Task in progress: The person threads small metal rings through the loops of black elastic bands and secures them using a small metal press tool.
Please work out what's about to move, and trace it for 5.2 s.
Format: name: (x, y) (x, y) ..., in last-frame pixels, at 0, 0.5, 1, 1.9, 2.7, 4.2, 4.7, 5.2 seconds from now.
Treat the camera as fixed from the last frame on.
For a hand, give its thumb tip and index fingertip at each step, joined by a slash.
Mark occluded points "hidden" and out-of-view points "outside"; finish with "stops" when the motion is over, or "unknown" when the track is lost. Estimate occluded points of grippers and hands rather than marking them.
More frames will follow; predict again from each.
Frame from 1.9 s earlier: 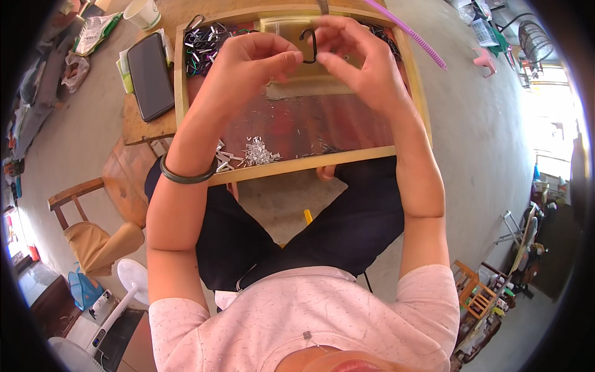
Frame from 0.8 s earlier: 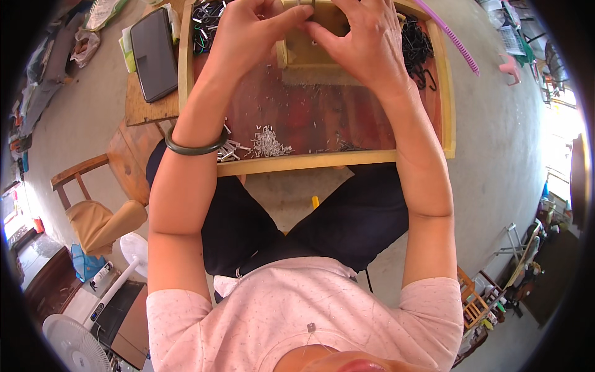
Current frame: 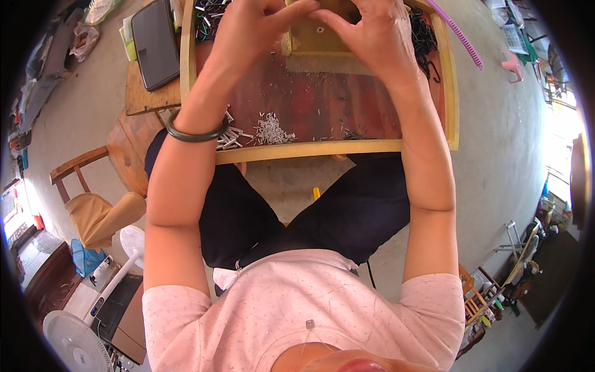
dark metal press tool: outside outside outside outside outside (355, 4) (350, 5) (345, 5)
left hand: (308, 8)/(281, 32) (305, 14)/(277, 14) (291, 7)/outside (293, 7)/outside (295, 3)/outside (300, 7)/outside (296, 6)/outside (299, 1)/outside
right hand: (323, 3)/outside outside outside outside (291, 111)/(286, 110) outside outside outside

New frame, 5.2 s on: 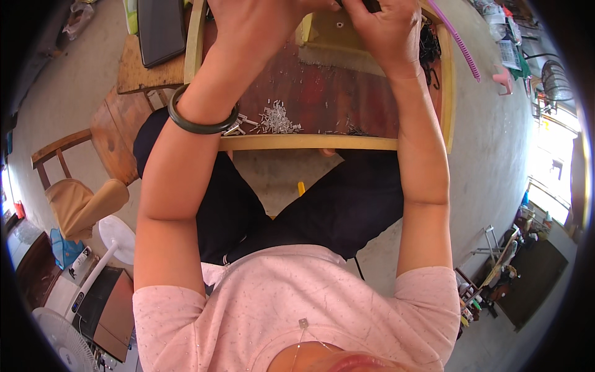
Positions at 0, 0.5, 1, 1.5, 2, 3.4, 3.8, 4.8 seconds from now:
small silver metal sleeve: hidden hidden hidden hidden hidden (284, 19) (355, 57) (350, 41)
dark metal press tool: (371, 5) (370, 5) (362, 0) outside outside (388, 26) stops
left hand: outside outside outside outside outside outside (342, 61)/(348, 48) (336, 50)/(340, 36)
right hand: outside outside outside outside outside (306, 56)/(298, 51) (364, 59)/(364, 44) (352, 92)/(352, 87)

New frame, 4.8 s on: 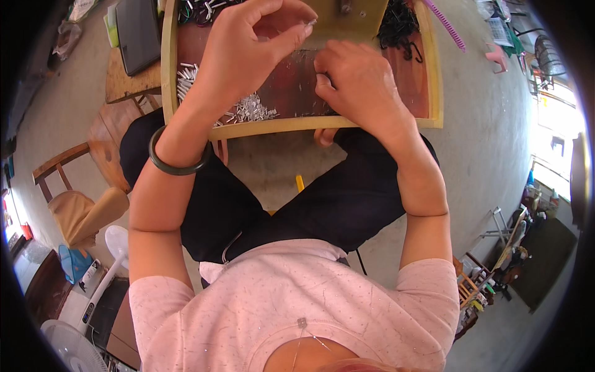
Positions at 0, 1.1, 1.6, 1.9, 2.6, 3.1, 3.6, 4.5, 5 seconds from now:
small silver metal sleeve: (311, 22) (307, 27) hidden hidden hidden hidden (287, 41) stops
left hand: (298, 33)/(301, 19) (302, 33)/(302, 28) (284, 20)/(287, 16) (283, 22)/(282, 18) (276, 23)/(274, 20) (282, 25)/(280, 21) (298, 43)/(296, 38) stops
right hand: (325, 74)/(325, 69) (317, 34)/(315, 22) (317, 94)/(314, 85) (309, 94)/(308, 88) (313, 93)/(309, 85) (302, 92)/(299, 85) (326, 39)/(320, 29) (319, 41)/(315, 27) (325, 41)/(318, 25)

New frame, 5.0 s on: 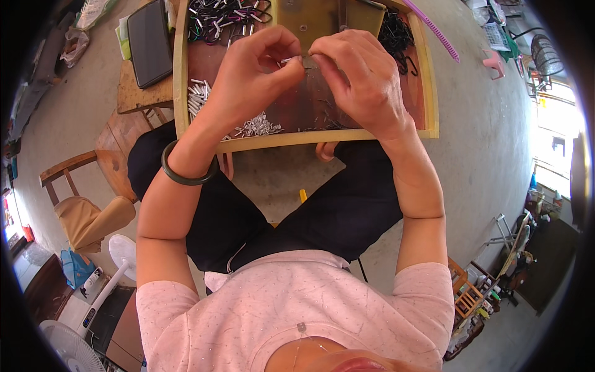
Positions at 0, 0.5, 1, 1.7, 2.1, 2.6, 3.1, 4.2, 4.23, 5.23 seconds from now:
small silver metal sleeve: (289, 60) (287, 58) (290, 60) (288, 50) (295, 54) (311, 57) (308, 56) outside stops
left hand: (297, 61)/(295, 54) (297, 58)/(295, 54) (299, 59)/(297, 55) (295, 52)/(291, 41) (298, 57)/(297, 46) (302, 60)/(306, 54) (294, 58)/(300, 51) outside outside outside
right hand: (323, 60)/(315, 45) (322, 58)/(316, 46) (321, 59)/(315, 46) (323, 48)/(322, 35) (319, 52)/(315, 54) (314, 54)/(305, 57) (312, 53)/(307, 57) outside outside (401, 69)/(407, 68)

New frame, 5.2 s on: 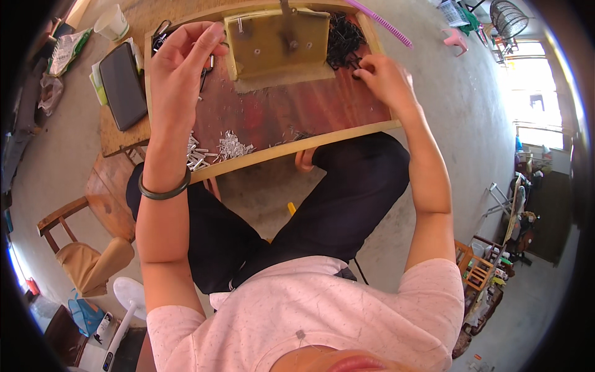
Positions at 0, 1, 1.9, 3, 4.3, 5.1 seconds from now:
black carabiner-shaped loop: (356, 63) (251, 28) (249, 21) hidden hidden hidden
left hand: (215, 29)/(220, 28) (240, 35)/(240, 42) (246, 26)/(229, 35) (240, 35)/(221, 56) (235, 35)/(209, 15) (233, 33)/(199, 13)
right hand: (359, 69)/(365, 67) (261, 50)/(251, 9) (257, 34)/(250, 1) (257, 27)/outside (250, 18)/outside (247, 116)/(247, 111)

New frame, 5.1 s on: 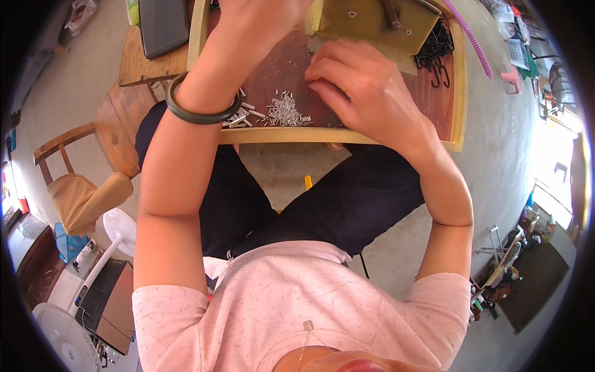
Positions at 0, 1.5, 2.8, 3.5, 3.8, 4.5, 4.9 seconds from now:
dark metal press tool: (390, 12) outside outside hidden hidden outside hidden
right hand: (317, 84)/(320, 79) outside outside outside outside outside outside

